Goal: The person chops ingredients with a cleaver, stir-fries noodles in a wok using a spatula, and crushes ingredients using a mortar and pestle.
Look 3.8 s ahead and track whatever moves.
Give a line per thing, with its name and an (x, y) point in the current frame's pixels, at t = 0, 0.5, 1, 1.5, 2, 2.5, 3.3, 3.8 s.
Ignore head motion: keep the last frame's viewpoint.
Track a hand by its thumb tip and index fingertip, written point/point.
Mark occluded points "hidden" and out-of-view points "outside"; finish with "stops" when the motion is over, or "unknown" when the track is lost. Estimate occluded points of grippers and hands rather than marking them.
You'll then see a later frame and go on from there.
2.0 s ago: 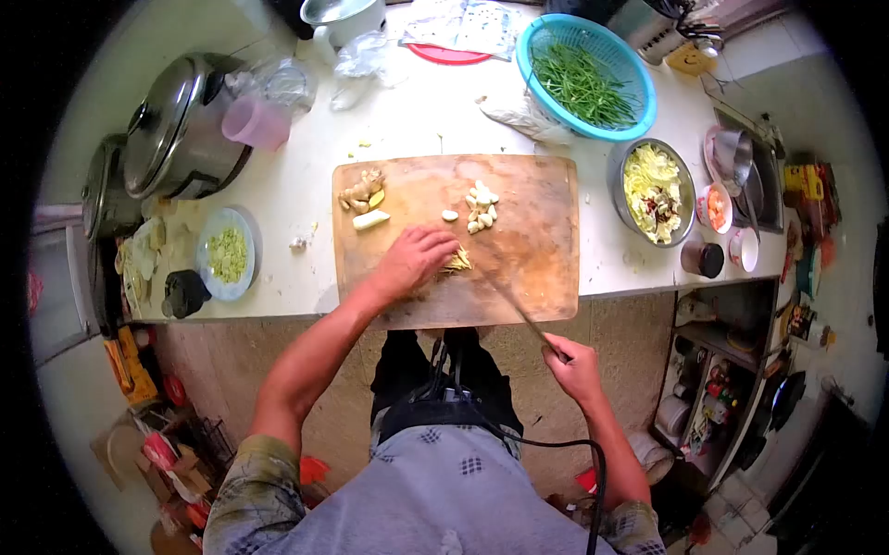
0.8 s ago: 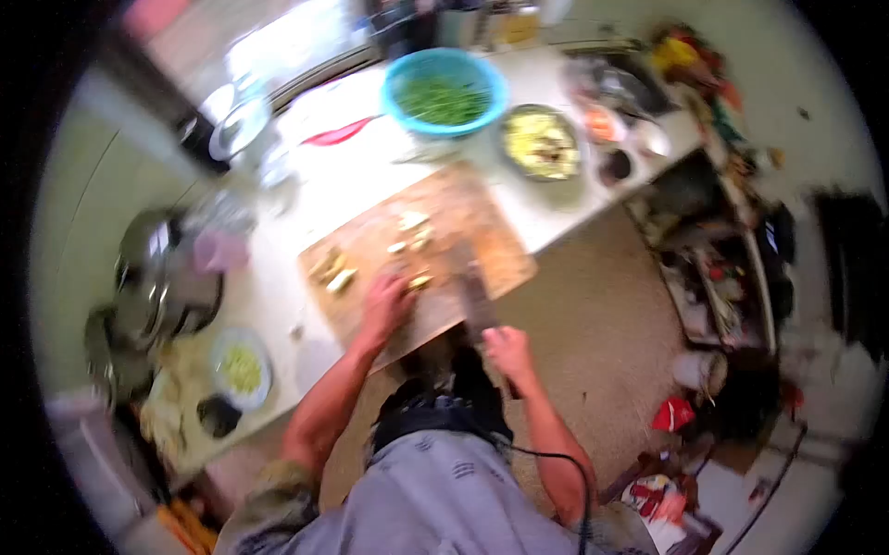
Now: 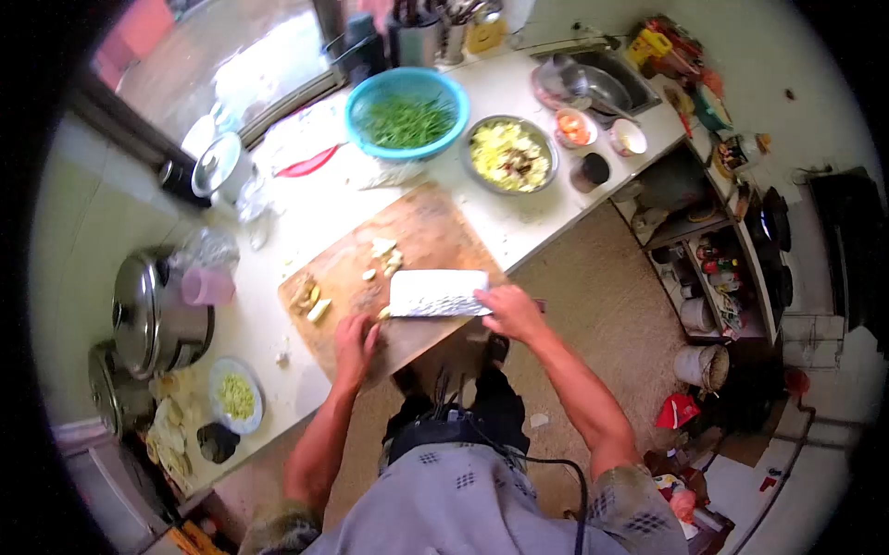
steel cleaver with dark red handle: (447, 294) (457, 268) stops
teal plastic strainer with handle: hidden (709, 107) (709, 107) (713, 107) (755, 94) (788, 189) (795, 204) (793, 186)
bunch of pale noodles: hidden (712, 104) (712, 104) (713, 104) (756, 92) (781, 185) (767, 221) (767, 221)
left hand: (375, 327)/(366, 317) (425, 284)/(404, 277) (698, 136)/(690, 124) (713, 105)/(712, 110) (756, 101)/(754, 105) (792, 192)/(789, 193) (789, 202)/(788, 198) (790, 195)/(787, 201)
right hand: (487, 316)/(478, 291) (605, 251)/(602, 238) (727, 225)/(723, 225) (742, 224)/(740, 225) (762, 253)/(760, 253) (761, 272)/(758, 271) (761, 282)/(758, 281) (757, 270)/(753, 270)

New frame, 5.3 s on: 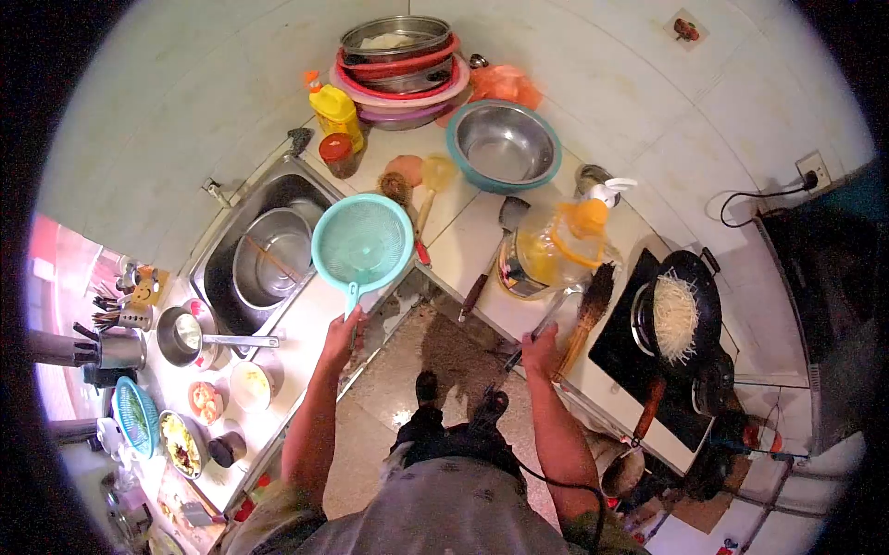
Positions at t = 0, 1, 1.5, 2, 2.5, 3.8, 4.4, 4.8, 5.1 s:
teal plastic strainer with handle: (363, 244) (370, 227) stops
long steel ladle: (547, 318) (540, 330) (568, 332) (495, 267) (237, 465) (170, 549) (158, 516) stops
left hand: (358, 307)/(363, 321) (359, 288)/(362, 291) (358, 291)/(366, 292) (345, 353)/(323, 339) (332, 547)/(315, 528) outside (181, 542)/(177, 541) (171, 533)/(166, 535) (166, 517)/(155, 513)
right hand: (522, 334)/(549, 324) (519, 345)/(554, 341) (557, 352)/(558, 359) (475, 369)/(476, 358) (291, 535)/(285, 519) (329, 495)/(336, 496) outside outside (402, 552)/(399, 551)

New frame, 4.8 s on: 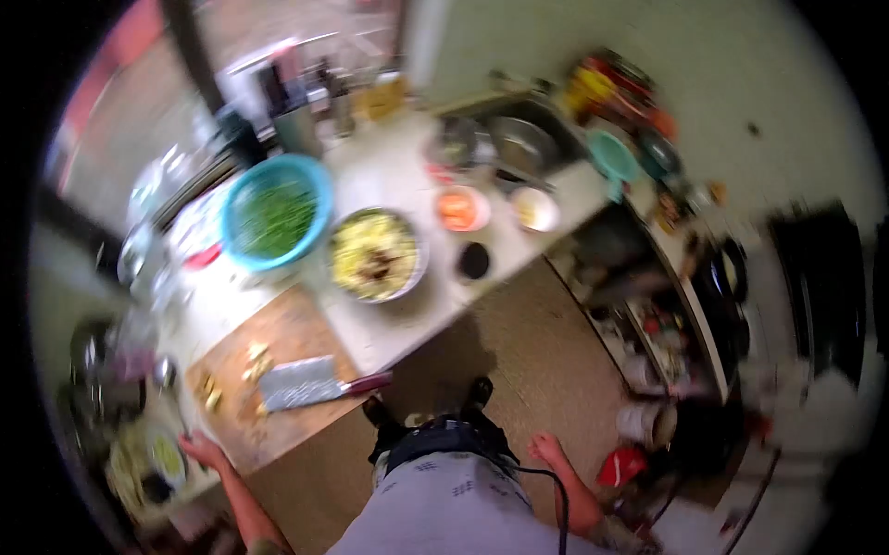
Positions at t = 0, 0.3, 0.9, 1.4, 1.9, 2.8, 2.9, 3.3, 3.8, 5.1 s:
metal spatula with dark handle: (656, 205) (656, 205) (656, 205) (656, 193) (692, 178) (746, 279) (751, 280) (744, 289) stops
left hand: (193, 430)/(179, 432) (329, 339)/(302, 328) (603, 253)/(605, 246) (629, 179)/(628, 173) (652, 189)/(650, 184) (686, 256)/(684, 253) (683, 258)/(681, 254) (667, 263)/(664, 260) (650, 265)/(646, 264) (591, 300)/(587, 297)
right hand: (534, 436)/(529, 443) (561, 436)/(556, 438) (640, 276)/(644, 277) (647, 203)/(652, 208) (702, 209)/(698, 208) (753, 296)/(754, 289) (758, 295)/(760, 288) (749, 310)/(751, 302) (751, 306)/(753, 298) (754, 304)/(755, 298)

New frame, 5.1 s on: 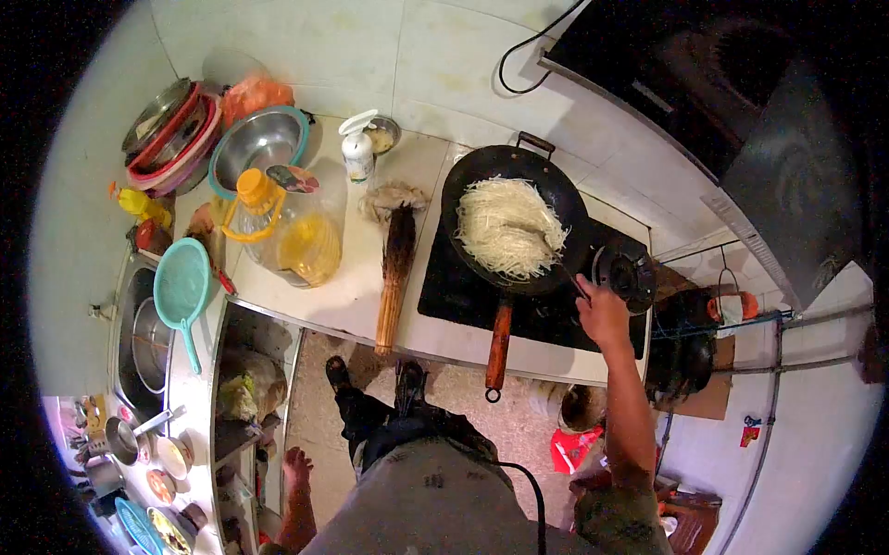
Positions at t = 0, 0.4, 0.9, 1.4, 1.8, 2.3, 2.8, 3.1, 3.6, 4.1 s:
bunch of pale noodles: (508, 228) (509, 226) (509, 218) (508, 233) (511, 219) (513, 229) (509, 224) (497, 221) (504, 225) (504, 209)
metal spatula with dark handle: (556, 255) (529, 254) (564, 242) (549, 266) (572, 247) (548, 283) (581, 253) (535, 246) (571, 299) (589, 252)
right hand: (581, 300)/(581, 278) (561, 316)/(556, 287) (577, 285)/(581, 262) (589, 324)/(585, 294) (588, 297)/(594, 274) (585, 335)/(578, 306) (589, 289)/(588, 282) (544, 287)/(548, 269) (610, 362)/(609, 330) (610, 309)/(612, 292)

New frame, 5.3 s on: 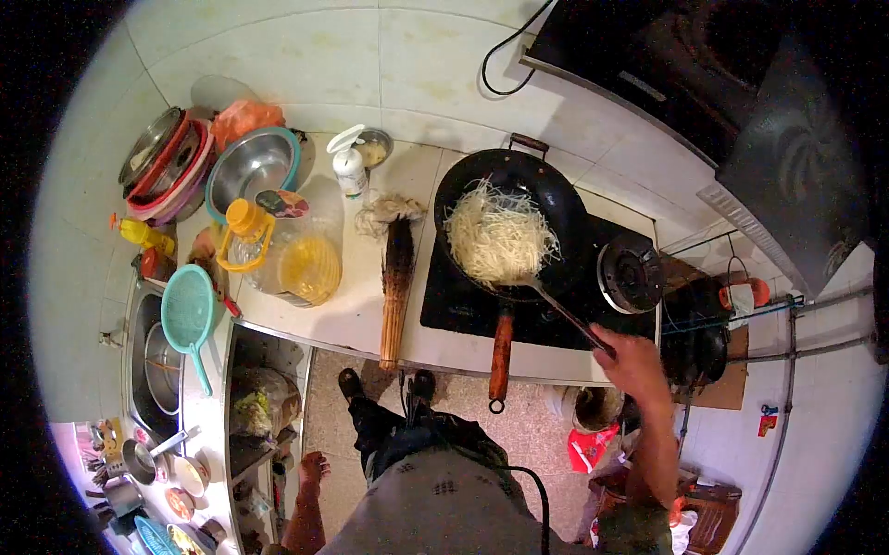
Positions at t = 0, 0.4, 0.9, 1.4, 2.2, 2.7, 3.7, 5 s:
bunch of pale noodles: (500, 236) (498, 219) (483, 228) (496, 236) (497, 227) (500, 242) (504, 227) (496, 222)
metal spatula with dark handle: (558, 307) (588, 262) (524, 258) (538, 313) (539, 230) (532, 286) (576, 242) (590, 243)
left hand: (317, 455)/(321, 456) (313, 468)/(317, 469) (309, 462)/(314, 460) (315, 459)/(321, 459) (311, 472)/(319, 472) (318, 467)/(321, 466) (322, 480)/(325, 482) (323, 475)/(326, 474)
right hand: (598, 354)/(598, 329) (606, 313)/(610, 297) (545, 304)/(542, 289) (581, 371)/(582, 340) (565, 252)/(560, 261) (575, 341)/(578, 312) (599, 276)/(590, 283) (613, 289)/(609, 287)

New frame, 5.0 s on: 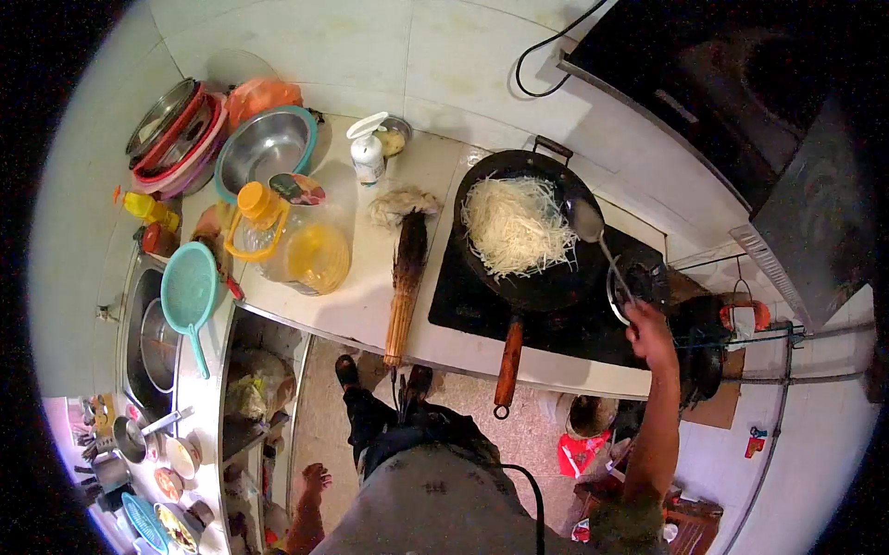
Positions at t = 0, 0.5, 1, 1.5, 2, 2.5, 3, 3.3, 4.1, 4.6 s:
bunch of pale noodles: (517, 226) (509, 230) (528, 246) (527, 233) (525, 232) (517, 247) (521, 228) (520, 230) (531, 237) (532, 232)
metal spatula with dark handle: (608, 257) (537, 228) (580, 316) (553, 289) (594, 254) (556, 309) (559, 281) (560, 235) (574, 291) (540, 258)
left hand: (317, 464)/(319, 463) (309, 458)/(313, 456) (311, 451)/(316, 451) (308, 447)/(315, 447) (315, 468)/(321, 468) (308, 448)/(309, 452) (307, 444)/(311, 445) (317, 462)/(321, 462) (315, 447)/(318, 449) (308, 445)/(312, 444)
right hand: (627, 306)/(622, 303) (570, 267)/(559, 273) (621, 364)/(624, 337) (575, 333)/(583, 315) (611, 292)/(601, 297) (584, 377)/(594, 352) (579, 334)/(589, 317) (569, 288)/(580, 267) (604, 344)/(610, 320) (555, 318)/(565, 295)

